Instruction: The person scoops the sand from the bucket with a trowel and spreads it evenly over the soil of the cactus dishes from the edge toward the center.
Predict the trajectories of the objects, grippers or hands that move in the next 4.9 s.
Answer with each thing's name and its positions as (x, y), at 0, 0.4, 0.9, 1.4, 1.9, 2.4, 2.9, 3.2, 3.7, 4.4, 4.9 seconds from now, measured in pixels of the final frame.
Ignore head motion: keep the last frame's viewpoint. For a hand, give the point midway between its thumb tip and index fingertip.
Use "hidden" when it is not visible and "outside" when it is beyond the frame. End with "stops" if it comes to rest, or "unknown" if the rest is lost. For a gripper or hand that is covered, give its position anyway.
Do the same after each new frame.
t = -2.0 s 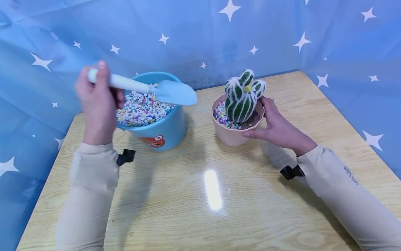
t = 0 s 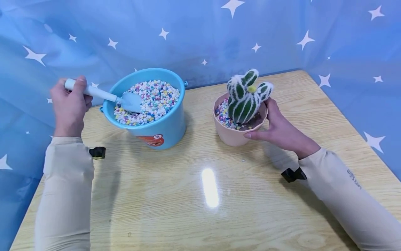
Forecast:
light blue trowel: (109, 96) (115, 98) (116, 97) (114, 96) (118, 91) (135, 88) (155, 85) (164, 87) (173, 88) (180, 90) (181, 90)
left hand: (87, 81) (93, 85) (92, 89) (88, 89) (89, 86) (107, 81) (128, 74) (138, 72) (146, 71) (154, 71) (155, 69)

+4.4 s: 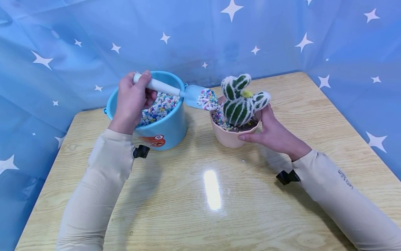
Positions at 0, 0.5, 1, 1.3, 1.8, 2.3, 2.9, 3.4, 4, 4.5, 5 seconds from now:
light blue trowel: (179, 92) (180, 92) (181, 93) (182, 95) (182, 96) (183, 97) (185, 98) (187, 98) (189, 99) (191, 99) (176, 95)
left hand: (154, 74) (155, 73) (156, 73) (158, 72) (160, 73) (162, 72) (165, 71) (167, 70) (171, 71) (174, 72) (148, 69)

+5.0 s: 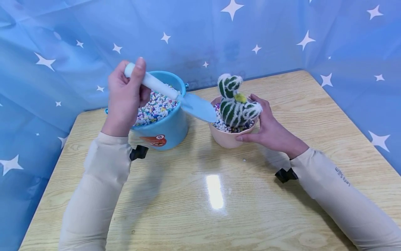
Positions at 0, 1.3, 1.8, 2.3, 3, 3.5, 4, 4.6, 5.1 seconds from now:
light blue trowel: (174, 95) (108, 93) (107, 94) (111, 93) (118, 99) (121, 95) (121, 100) (121, 101) (119, 98)
left hand: (145, 69) (88, 83) (91, 83) (96, 84) (99, 89) (103, 84) (102, 89) (101, 92) (97, 92)

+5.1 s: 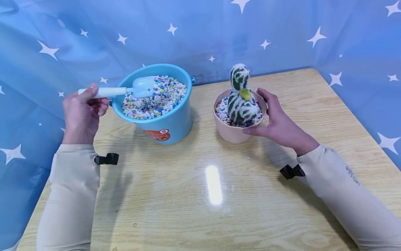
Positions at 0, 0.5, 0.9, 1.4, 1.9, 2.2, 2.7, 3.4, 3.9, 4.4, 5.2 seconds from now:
light blue trowel: (124, 91) (132, 87) (145, 86) (161, 85) (174, 87) (178, 89) (183, 92) (186, 93) (187, 92) (189, 94) (190, 95)
left hand: (102, 84) (109, 80) (122, 77) (136, 74) (150, 74) (156, 74) (162, 74) (166, 74) (167, 72) (172, 72) (173, 73)

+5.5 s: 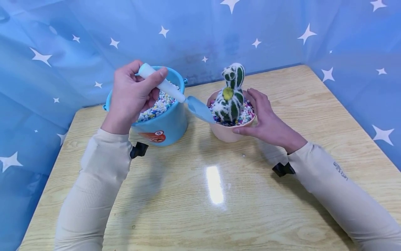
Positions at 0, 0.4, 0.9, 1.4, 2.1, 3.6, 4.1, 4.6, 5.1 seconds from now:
light blue trowel: (180, 97) (155, 84) (96, 86) (98, 86) (101, 92) (115, 103) (120, 103) (125, 97) (137, 94)
left hand: (162, 75) (127, 62) (69, 72) (74, 69) (83, 71) (93, 93) (98, 96) (101, 93) (112, 87)
right hand: (246, 109) (248, 108) (244, 107) (245, 108) (247, 109) (250, 106) stops

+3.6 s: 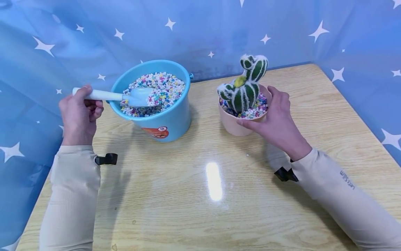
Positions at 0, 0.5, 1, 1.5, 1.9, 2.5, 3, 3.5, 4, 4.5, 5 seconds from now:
light blue trowel: (118, 96) (124, 97) (129, 91) (142, 87) (152, 85) (164, 83) (174, 86) (180, 90) (183, 89) (187, 88) (190, 86)
left hand: (95, 85) (101, 88) (104, 85) (116, 79) (127, 75) (140, 71) (150, 72) (157, 74) (162, 73) (166, 70) (168, 67)

